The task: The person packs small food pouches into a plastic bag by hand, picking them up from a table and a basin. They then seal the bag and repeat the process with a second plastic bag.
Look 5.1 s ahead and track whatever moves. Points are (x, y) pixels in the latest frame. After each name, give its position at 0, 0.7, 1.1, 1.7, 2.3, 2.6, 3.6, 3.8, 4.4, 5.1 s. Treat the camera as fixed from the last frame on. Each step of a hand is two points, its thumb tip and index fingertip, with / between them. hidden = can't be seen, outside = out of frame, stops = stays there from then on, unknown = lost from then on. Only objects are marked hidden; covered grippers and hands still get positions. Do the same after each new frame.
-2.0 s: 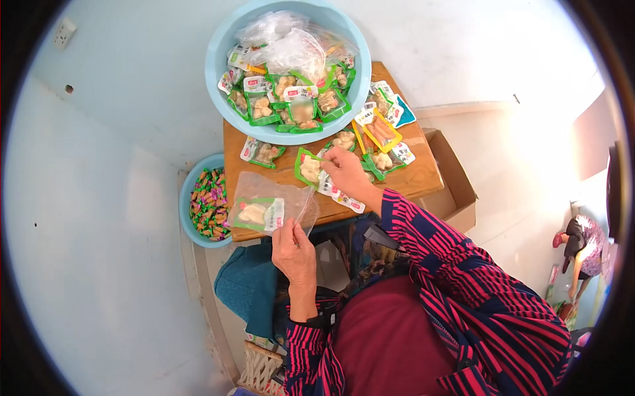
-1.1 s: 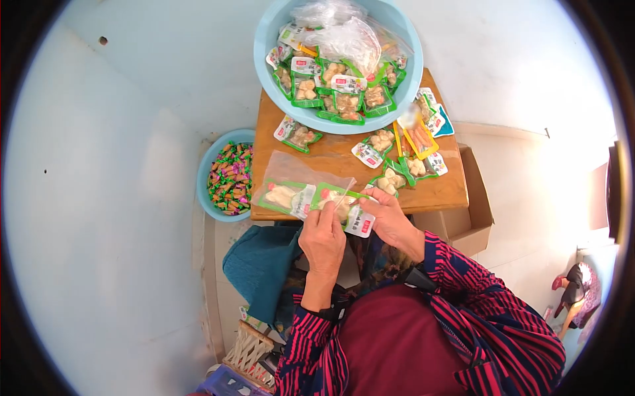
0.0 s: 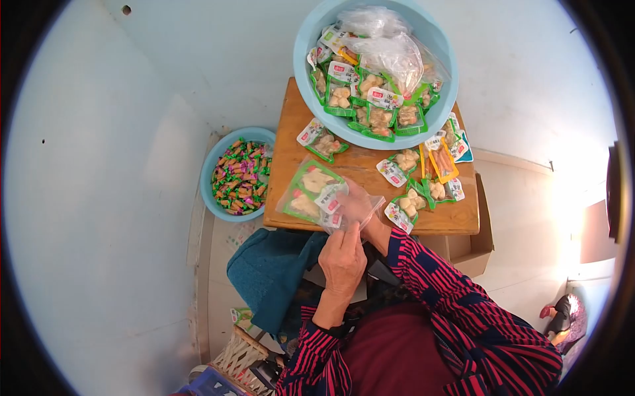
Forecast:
clear zip bag: (327, 199) (329, 201) (331, 199) (333, 201) (331, 201) (331, 202) (342, 208) (343, 207) (344, 208) (338, 205)
light green food pouch: (309, 209) (312, 212) (313, 211) (315, 213) (314, 213) (314, 214) (325, 217) (328, 217) (330, 217) (322, 214)
light green food pouch: (322, 185) (326, 181) (329, 181) (330, 182) (329, 183) (329, 183) (339, 185) (343, 186) (345, 187) (337, 185)
light green food pouch: hidden hidden hidden hidden (412, 99) (413, 99) (402, 268) (389, 243) (409, 239) (389, 246)
left hand: (355, 232)/(356, 224) (360, 233)/(358, 224) (352, 233)/(352, 222) (357, 234)/(355, 222) (358, 242)/(356, 226) (357, 242)/(356, 226) (400, 254)/(400, 241) (382, 242)/(381, 229) (391, 248)/(385, 241) (359, 245)/(358, 238)
right hand: (337, 193)/(334, 179) (345, 190)/(341, 193) (343, 205)/(343, 188) (401, 171)/(397, 173) (416, 95)/(414, 97) (418, 92)/(421, 95) (404, 236)/(401, 226) (416, 237)/(410, 223) (429, 240)/(419, 236) (407, 247)/(399, 241)

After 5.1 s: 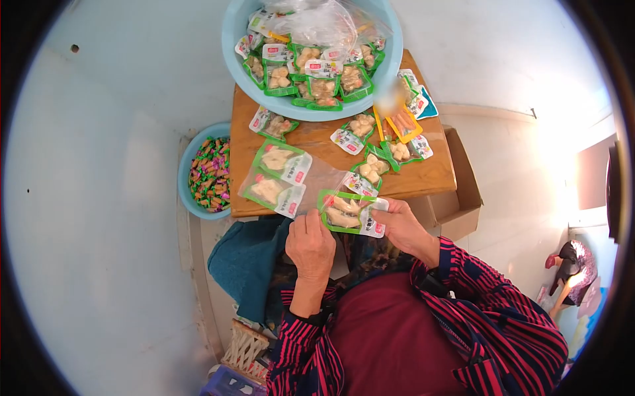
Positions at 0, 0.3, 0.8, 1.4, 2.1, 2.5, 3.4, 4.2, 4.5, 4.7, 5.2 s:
clear zip bag: (288, 181) (286, 183) (282, 181) (272, 180) (277, 179) (276, 178) hidden (280, 177) stops
light green food pouch: (283, 161) (280, 163) (274, 160) (262, 161) (264, 161) (268, 160) hidden (272, 158) stops
light green food pouch: (352, 214) (348, 208) (284, 188) (266, 184) (255, 186) (257, 187) hidden (261, 182) stops
bunch of crumpled clear plastic bags: (316, 20) (316, 20) (316, 20) (316, 20) (316, 20) (316, 20) (313, 8) (330, 54) (326, 59) (319, 58) (333, 64)
left hand: (318, 217)/(314, 211) (317, 216)/(314, 212) (317, 214)/(314, 209) (308, 210)/(305, 205) (307, 204)/(301, 198) (310, 201)/(304, 188) unknown
right hand: (372, 212)/(362, 206) (368, 208)/(357, 200) (302, 199)/(288, 183) (280, 190)/(274, 180) (314, 200)/(305, 193) (332, 122)/(321, 109) (328, 10)/outside (338, 69)/(330, 66) (337, 75)/(326, 74) (330, 65)/(320, 66) (330, 68)/(317, 68)

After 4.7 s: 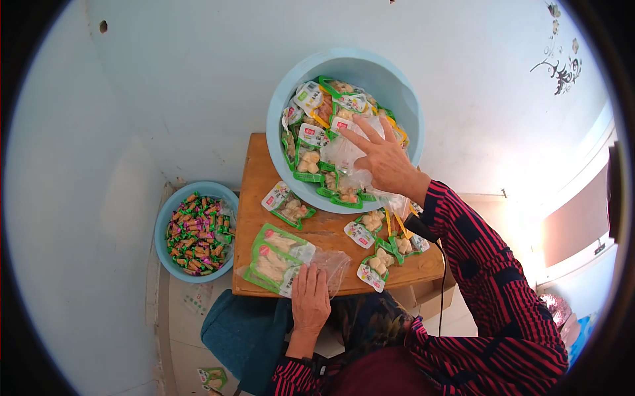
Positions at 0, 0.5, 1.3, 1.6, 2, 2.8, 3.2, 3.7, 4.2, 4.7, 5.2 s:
bunch of crumpled clear plastic bags: (357, 154) (364, 161) (360, 200) (358, 218) (356, 225) (358, 223) (248, 151) (225, 142) (266, 149) (285, 144) (277, 143)
right hand: (372, 166)/(362, 165) (365, 166)/(355, 164) (368, 219)/(360, 214) (366, 230)/(352, 224) (367, 226)/(343, 201) (368, 206)/(358, 199) (259, 144)/(241, 122) (215, 170)/(207, 171) (253, 165)/(252, 157) (276, 166)/(280, 162) (265, 171)/(264, 158)

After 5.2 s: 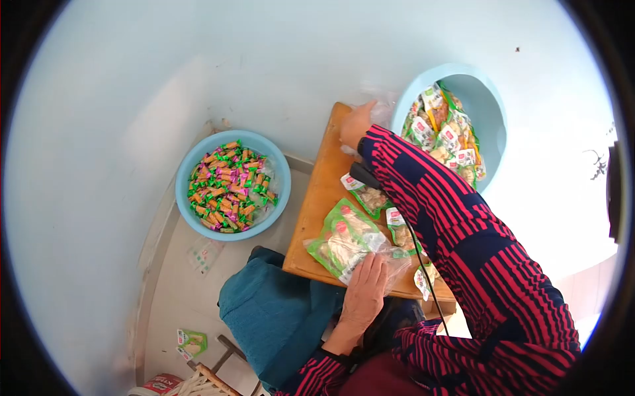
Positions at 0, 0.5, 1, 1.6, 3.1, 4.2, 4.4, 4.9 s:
bunch of crumpled clear plastic bags: (369, 117) (375, 137) stops
yellow food pouch: hidden hidden (455, 215) (469, 222) (492, 253) stops
dark green food pouch: hidden hidden hidden (454, 202) (440, 210) (431, 240) stops
right hand: (351, 138)/(350, 125) (353, 169)/(350, 156) (458, 229)/(456, 217) (451, 229)/(454, 206) (441, 220)/(449, 200) (436, 253)/(441, 240) (446, 229)/(453, 214) (449, 137)/(466, 112)

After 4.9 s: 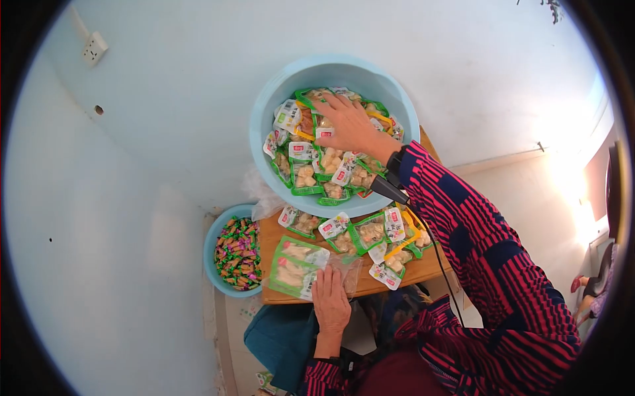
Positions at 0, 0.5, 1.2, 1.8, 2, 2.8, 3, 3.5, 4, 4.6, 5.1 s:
handful of green and yellow pouches: (316, 117) (312, 120) (308, 120) (339, 161) (339, 171) (340, 197) (342, 242) stops
right hand: (322, 137)/(319, 103) (305, 130)/(297, 101) (308, 138)/(294, 111) (325, 167)/(323, 162) (325, 177)/(323, 175) (311, 204)/(316, 188) (326, 141)/(328, 135) (360, 128)/(362, 110) (357, 151)/(359, 149) (357, 159)/(365, 154) (338, 140)/(343, 134)

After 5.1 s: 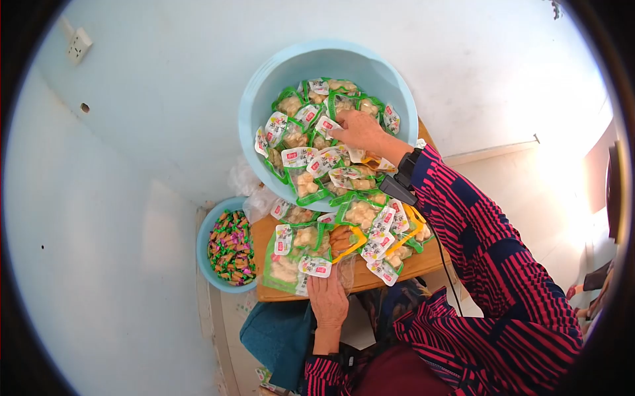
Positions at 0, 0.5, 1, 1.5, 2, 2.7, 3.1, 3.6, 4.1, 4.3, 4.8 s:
right hand: (333, 134)/(339, 126) (345, 140)/(338, 130) (337, 124)/(335, 121) (338, 96)/(338, 89) (329, 80)/(346, 86) (333, 129)/(331, 119) (333, 152)/(328, 131) (336, 149)/(329, 124) (357, 71)/(356, 51) (355, 66)/(360, 57) (350, 62)/(349, 51)

